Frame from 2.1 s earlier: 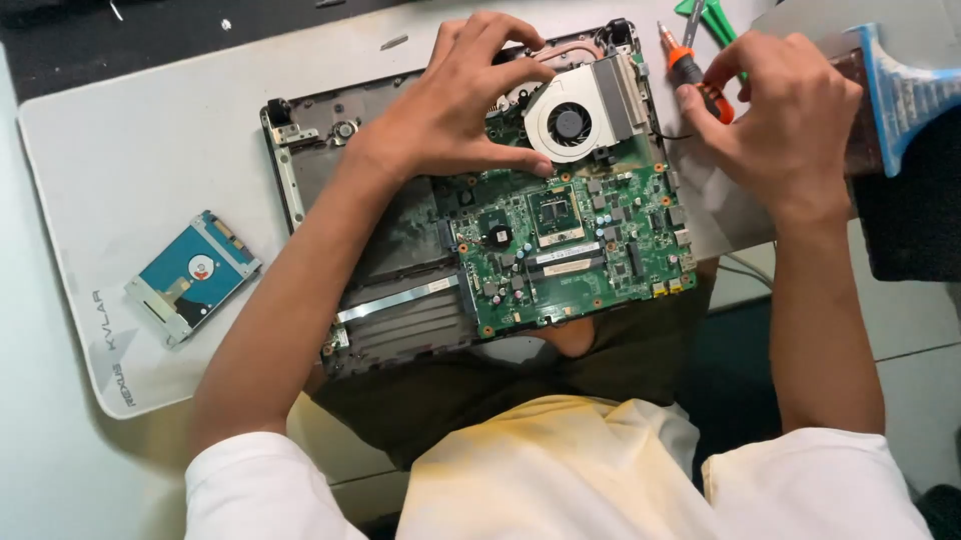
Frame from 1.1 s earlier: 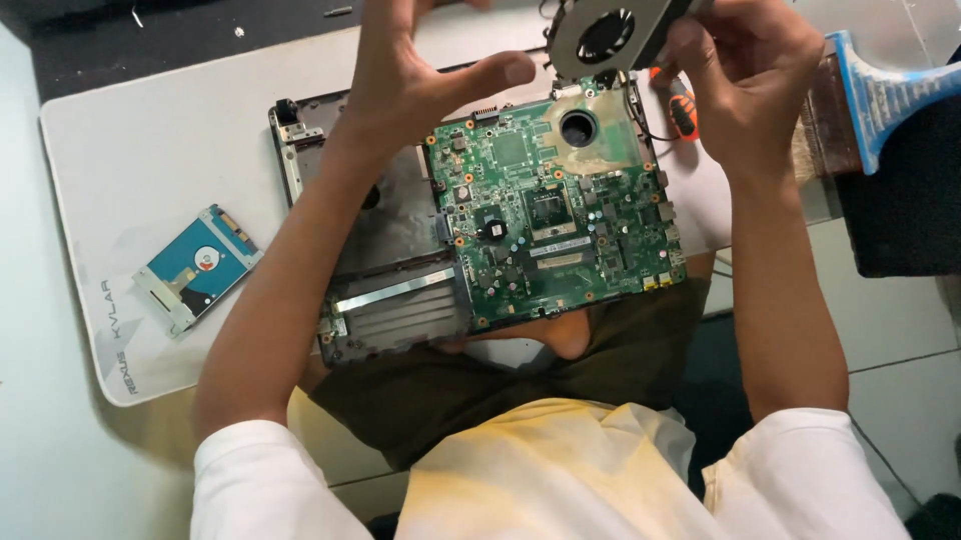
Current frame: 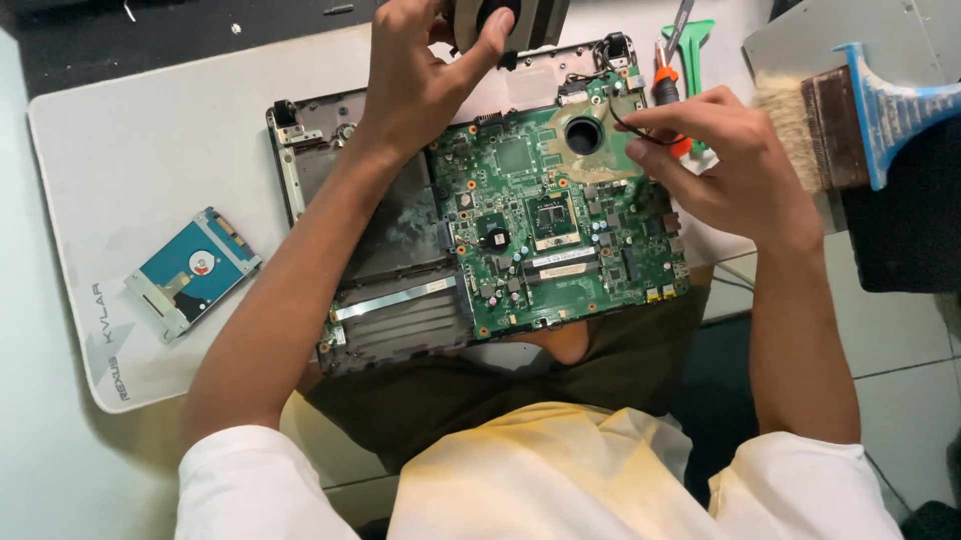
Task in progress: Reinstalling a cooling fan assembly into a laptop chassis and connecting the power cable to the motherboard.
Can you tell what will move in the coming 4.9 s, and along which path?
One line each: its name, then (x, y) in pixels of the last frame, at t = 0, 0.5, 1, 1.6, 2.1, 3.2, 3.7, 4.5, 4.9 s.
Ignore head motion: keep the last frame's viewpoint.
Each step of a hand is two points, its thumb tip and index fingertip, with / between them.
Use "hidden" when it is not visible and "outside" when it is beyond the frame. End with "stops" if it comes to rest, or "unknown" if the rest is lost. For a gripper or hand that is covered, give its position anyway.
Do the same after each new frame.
silver cooling fan with copper heat pipe: (508, 18) (514, 2) outside (552, 7) (561, 19) (594, 9) (604, 14) (634, 73) (662, 36)
thin black cable with white end: (637, 132) outside (665, 100) (639, 176) (639, 176) (723, 137) (717, 132) (621, 196) (621, 196)
left hand: (508, 24)/(497, 4) (499, 15)/outside (560, 9)/outside (530, 39)/outside (516, 38)/outside (570, 16)/outside (575, 11)/outside (608, 59)/(613, 35) (581, 91)/(566, 59)
right hand: (631, 159)/(626, 124) outside outside/(589, 7) (601, 90)/(643, 73) (591, 103)/(633, 78) (643, 67)/(636, 66) (649, 64)/(650, 59) (656, 62)/outside outside

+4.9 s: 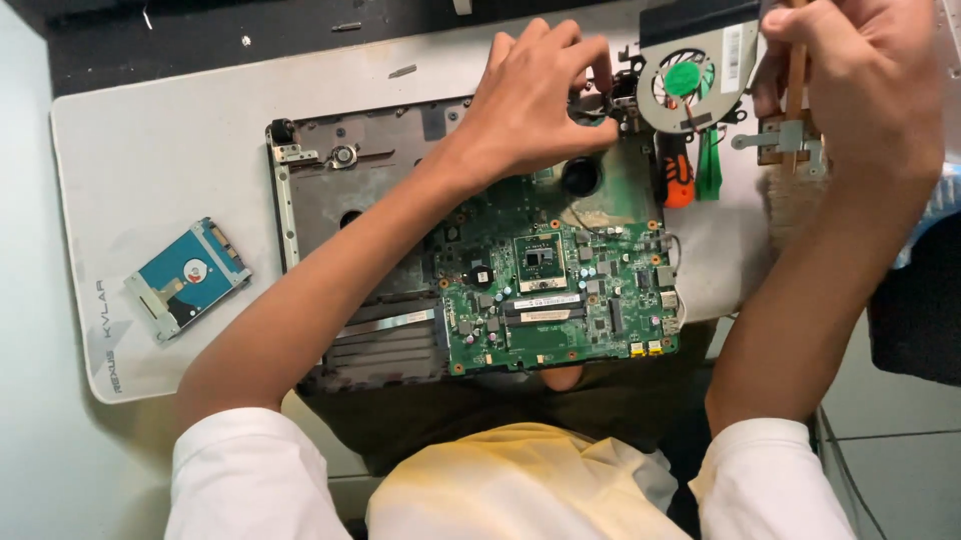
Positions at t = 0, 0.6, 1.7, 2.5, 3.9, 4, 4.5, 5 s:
silver cooling fan with copper heat pipe: (694, 72) (657, 102) (636, 140) (641, 135) (636, 130) (636, 130) (640, 132) (648, 129)
thin black cable with white end: (631, 233) (601, 175) (558, 176) (559, 164) (569, 184) (566, 185) (571, 189) (572, 193)
left hand: (605, 121)/(592, 88) (579, 77)/(570, 82) (589, 74)/(585, 87) (587, 70)/(592, 86) (583, 102)/(589, 100) (578, 100)/(590, 97) (586, 116)/(599, 108) (571, 117)/(588, 114)
right hand: (786, 20)/(771, 29) (729, 59)/(695, 26) (646, 134)/(682, 91) (677, 107)/(656, 83) (687, 89)/(669, 65) stops

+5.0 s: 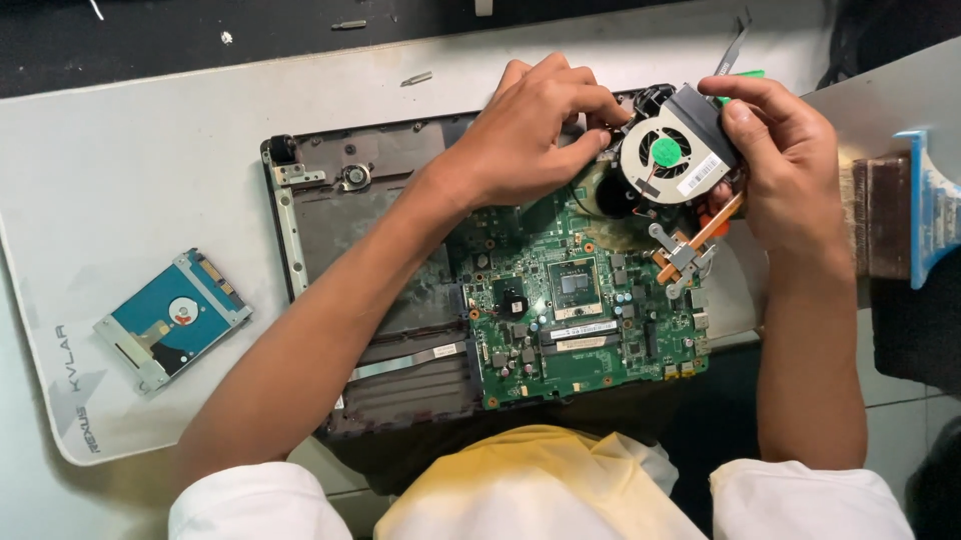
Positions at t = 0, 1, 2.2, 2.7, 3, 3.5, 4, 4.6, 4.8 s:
thin black cable with white end: (598, 214) (629, 211) (638, 213) (635, 212) (638, 209) (610, 194) (620, 193) (635, 185) (628, 188)
left hand: (601, 135)/(616, 131) (621, 166)/(617, 156) (617, 180)/(610, 173) (628, 192)/(598, 185) (623, 183)/(590, 189) (589, 142)/(587, 174) (598, 155)/(582, 182) (615, 172)/(606, 173) (610, 174)/(596, 179)
right hand: (727, 112)/(707, 87) (736, 107)/(714, 88) (735, 105)/(718, 88) (738, 101)/(725, 87) (742, 102)/(726, 85) (705, 170)/(711, 91) (698, 175)/(716, 88) (694, 177)/(711, 90) (689, 183)/(712, 91)

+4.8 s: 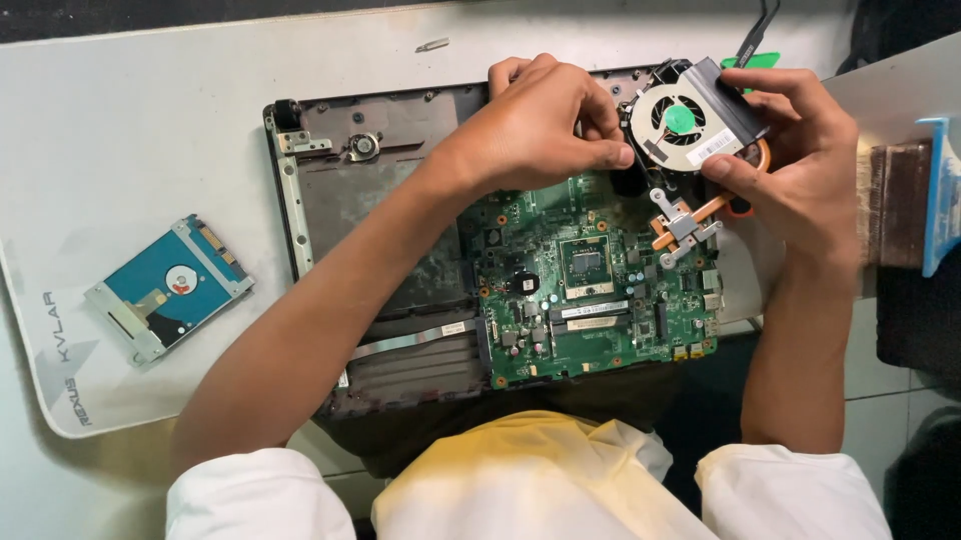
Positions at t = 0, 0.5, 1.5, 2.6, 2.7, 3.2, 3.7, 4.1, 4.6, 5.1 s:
silver cooling fan with copper heat pipe: (689, 118) (688, 116) (690, 111) (708, 123) (706, 123) (706, 129) (711, 138) (713, 133) (715, 128) (718, 127)
thin black cable with white end: (646, 172) (649, 174) (649, 165) (668, 178) (668, 178) (656, 207) (690, 238) (752, 192) (749, 194) (727, 185)
left hand: (626, 158)/(611, 163) (630, 144)/(597, 158) (635, 133)/(597, 162) (647, 126)/(693, 130) (644, 124)/(692, 131) (641, 133)/(691, 133) (642, 140)/(693, 145) (650, 133)/(688, 132) (668, 139)/(668, 162) (670, 153)/(653, 167)
right hand: (705, 170)/(734, 76) (718, 158)/(731, 73) (723, 135)/(728, 71) (807, 98)/(765, 74) (811, 144)/(794, 122) (657, 227)/(683, 219) (717, 256)/(730, 263) (786, 201)/(797, 202) (767, 212)/(765, 184) (766, 202)/(743, 179)

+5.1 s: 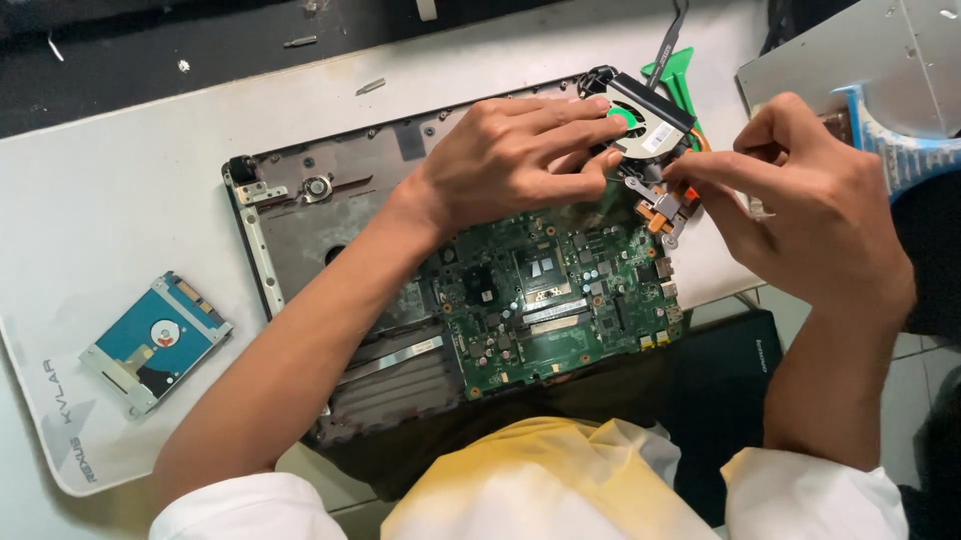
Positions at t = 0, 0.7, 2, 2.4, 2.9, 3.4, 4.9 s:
thin black cable with white end: (668, 174) (682, 183) (641, 175) (636, 166) (640, 171) (674, 179) (635, 176)
left hand: (604, 152)/(589, 168) (599, 158)/(596, 164) (589, 160)/(573, 169) (589, 168)/(582, 170) (590, 161)/(583, 171) (575, 155)/(629, 163) (572, 163)/(623, 169)
right hand: (710, 185)/(681, 166) (698, 180)/(704, 168) (662, 166)/(660, 156) (656, 132)/(675, 147) (663, 164)/(671, 166) (671, 173)/(677, 169) (646, 181)/(663, 172)

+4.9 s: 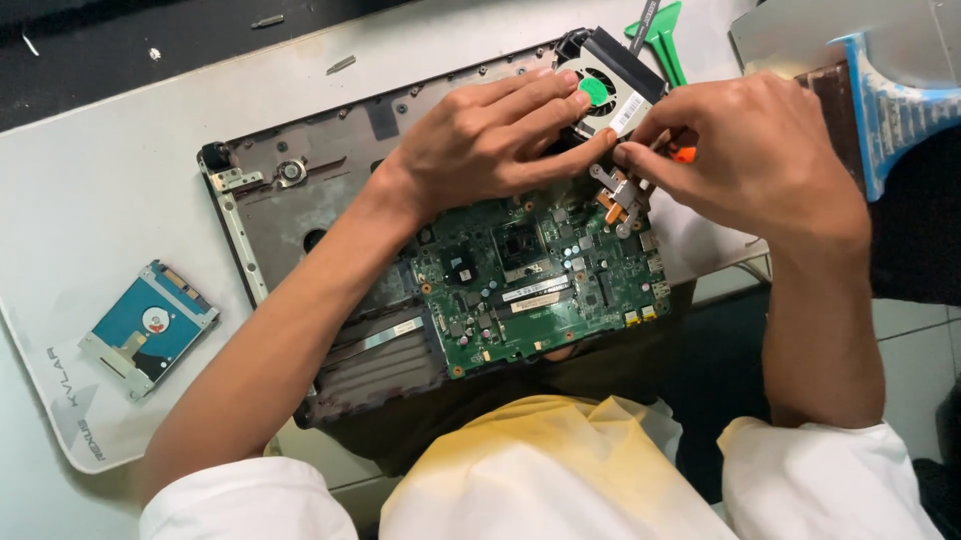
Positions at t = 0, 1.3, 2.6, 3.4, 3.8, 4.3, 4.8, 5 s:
silver cooling fan with copper heat pipe: (607, 90) (592, 93) (595, 96) (588, 101) (588, 105) stops
thin black cable with white end: (623, 144) (669, 109) (669, 91) (641, 133) (639, 141) (640, 139) (640, 132) (646, 116)
left hand: (557, 133)/(607, 136) (566, 124)/(605, 134) (565, 139)/(614, 143) (530, 142)/(572, 130) (536, 151)/(597, 131) (551, 138)/(607, 130) (544, 136)/(610, 126) (551, 136)/(619, 125)
right hand: (635, 148)/(653, 138) (693, 92)/(701, 79) (696, 66)/(697, 50) (671, 118)/(677, 102) (654, 116)/(672, 115) (663, 124)/(646, 102) (660, 138)/(652, 93) (672, 130)/(689, 89)

